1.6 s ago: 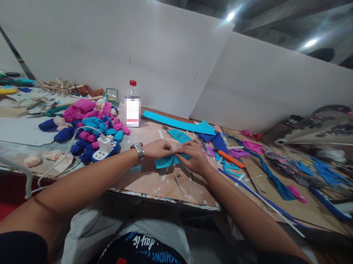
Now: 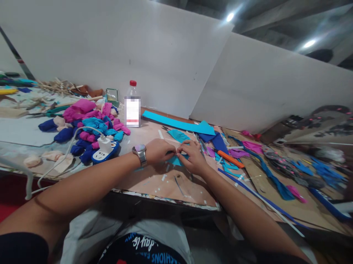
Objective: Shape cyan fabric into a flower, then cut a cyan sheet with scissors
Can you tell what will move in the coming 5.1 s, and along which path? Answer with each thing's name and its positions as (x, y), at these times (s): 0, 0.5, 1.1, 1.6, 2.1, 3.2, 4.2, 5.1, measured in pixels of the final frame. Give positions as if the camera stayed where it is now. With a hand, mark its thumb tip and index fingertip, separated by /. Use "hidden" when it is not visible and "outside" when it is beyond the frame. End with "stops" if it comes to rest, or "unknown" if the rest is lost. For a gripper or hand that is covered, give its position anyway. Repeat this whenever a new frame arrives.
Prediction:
right hand: (178, 154)/(178, 155) (177, 154)/(177, 155) (177, 154)/(177, 155) (177, 154)/(177, 155) (177, 156)/(176, 156) (175, 155)/(176, 155) (179, 151)/(177, 148) (177, 153)/(175, 154)

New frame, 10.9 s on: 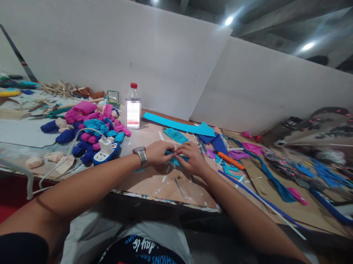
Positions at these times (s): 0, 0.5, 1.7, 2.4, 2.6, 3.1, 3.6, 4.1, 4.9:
small cyan fabric piece: (176, 160) (176, 159) (176, 156) (177, 152) (177, 153) (177, 157) stops
left hand: (174, 156)/(174, 156) (175, 156)/(173, 157) (177, 152)/(173, 155) (176, 145)/(175, 142) (177, 148)/(175, 145) (176, 155)/(173, 157) (175, 154)/(170, 157) (175, 155)/(171, 159) (175, 156)/(172, 161)
right hand: (176, 156)/(175, 155) (177, 155)/(176, 155) (179, 153)/(179, 153) (181, 150)/(181, 151) (181, 150)/(181, 152) (179, 154)/(178, 155) (179, 152)/(176, 150) (176, 154)/(176, 154) (176, 154)/(175, 154)

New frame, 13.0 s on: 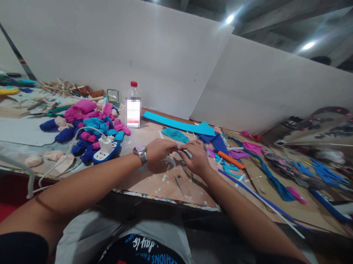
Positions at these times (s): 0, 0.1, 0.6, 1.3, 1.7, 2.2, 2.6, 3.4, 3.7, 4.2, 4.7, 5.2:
left hand: (176, 149)/(176, 153) (176, 150)/(175, 153) (176, 156)/(176, 154) (174, 153)/(172, 155) (174, 153)/(172, 155) (174, 153)/(172, 155) (174, 154)/(171, 157) (174, 155)/(172, 159) (174, 155)/(171, 160) (174, 154)/(171, 159) (178, 152)/(173, 159) (176, 154)/(172, 159)

